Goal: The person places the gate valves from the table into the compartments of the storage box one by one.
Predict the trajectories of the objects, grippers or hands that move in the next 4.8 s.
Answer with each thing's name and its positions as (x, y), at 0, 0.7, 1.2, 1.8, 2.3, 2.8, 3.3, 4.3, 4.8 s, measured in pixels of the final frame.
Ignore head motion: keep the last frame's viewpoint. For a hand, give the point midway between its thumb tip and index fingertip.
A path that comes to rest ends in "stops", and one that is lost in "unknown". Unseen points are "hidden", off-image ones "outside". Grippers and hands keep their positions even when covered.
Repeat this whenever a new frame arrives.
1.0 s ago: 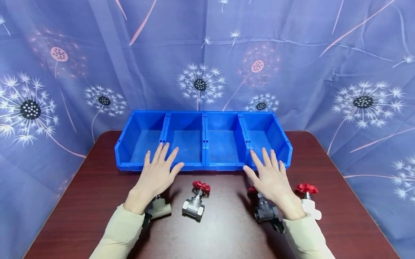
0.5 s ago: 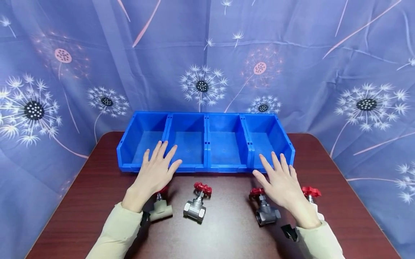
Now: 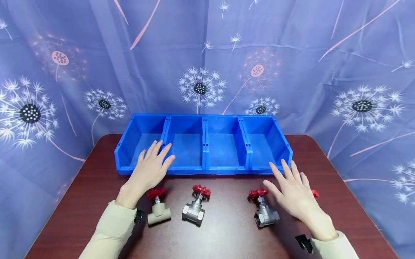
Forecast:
white gate valve with red handwheel: (314, 201) (314, 201) (314, 201) (314, 201) (314, 201) (314, 201) (314, 201) (307, 198) (309, 194)
left hand: (175, 151) (159, 144) (145, 137) (136, 127) (130, 124) (130, 126) (128, 129) stops
right hand: (269, 173) (279, 183) (290, 184) (289, 188) (292, 190) (295, 197) (294, 206) (301, 217) (302, 213)

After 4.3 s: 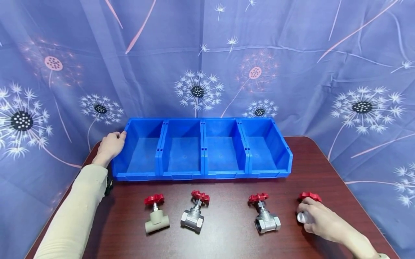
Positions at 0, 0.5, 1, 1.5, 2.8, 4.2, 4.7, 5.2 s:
white gate valve with red handwheel: (309, 210) (312, 206) (312, 198) (305, 187) (268, 149) (259, 147) stops
right hand: (303, 223) (303, 218) (305, 211) (303, 201) (267, 160) (255, 155) stops

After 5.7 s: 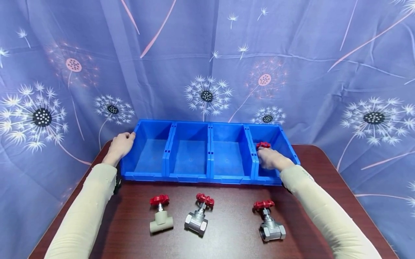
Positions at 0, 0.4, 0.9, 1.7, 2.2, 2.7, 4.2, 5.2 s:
right hand: (262, 163) (260, 162) (258, 161) (264, 155) (266, 159) (270, 165) (265, 228) (263, 236)

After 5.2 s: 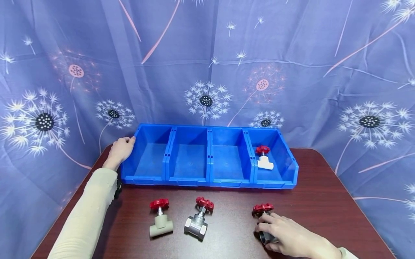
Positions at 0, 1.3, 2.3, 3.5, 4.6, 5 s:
silver metal gate valve with red handwheel: (268, 225) (267, 220) (261, 195) (241, 162) (228, 159) (228, 156)
right hand: (264, 241) (266, 238) (259, 209) (238, 175) (224, 170) (223, 165)

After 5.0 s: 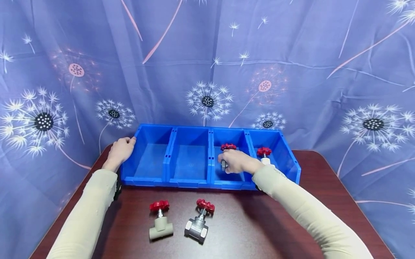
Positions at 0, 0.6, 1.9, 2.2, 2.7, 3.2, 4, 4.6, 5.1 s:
right hand: (224, 167) (223, 164) (222, 164) (220, 164) (220, 158) (227, 157) (256, 151) (280, 142) (290, 138)

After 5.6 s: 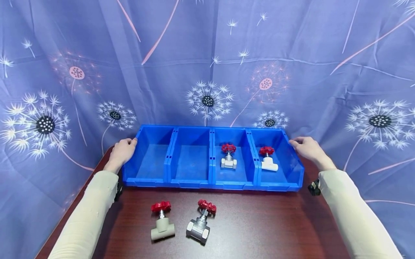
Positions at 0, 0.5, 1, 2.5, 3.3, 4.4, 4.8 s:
left hand: (136, 144) (138, 143) (137, 142) (173, 156) (192, 184) (209, 218) (208, 226)

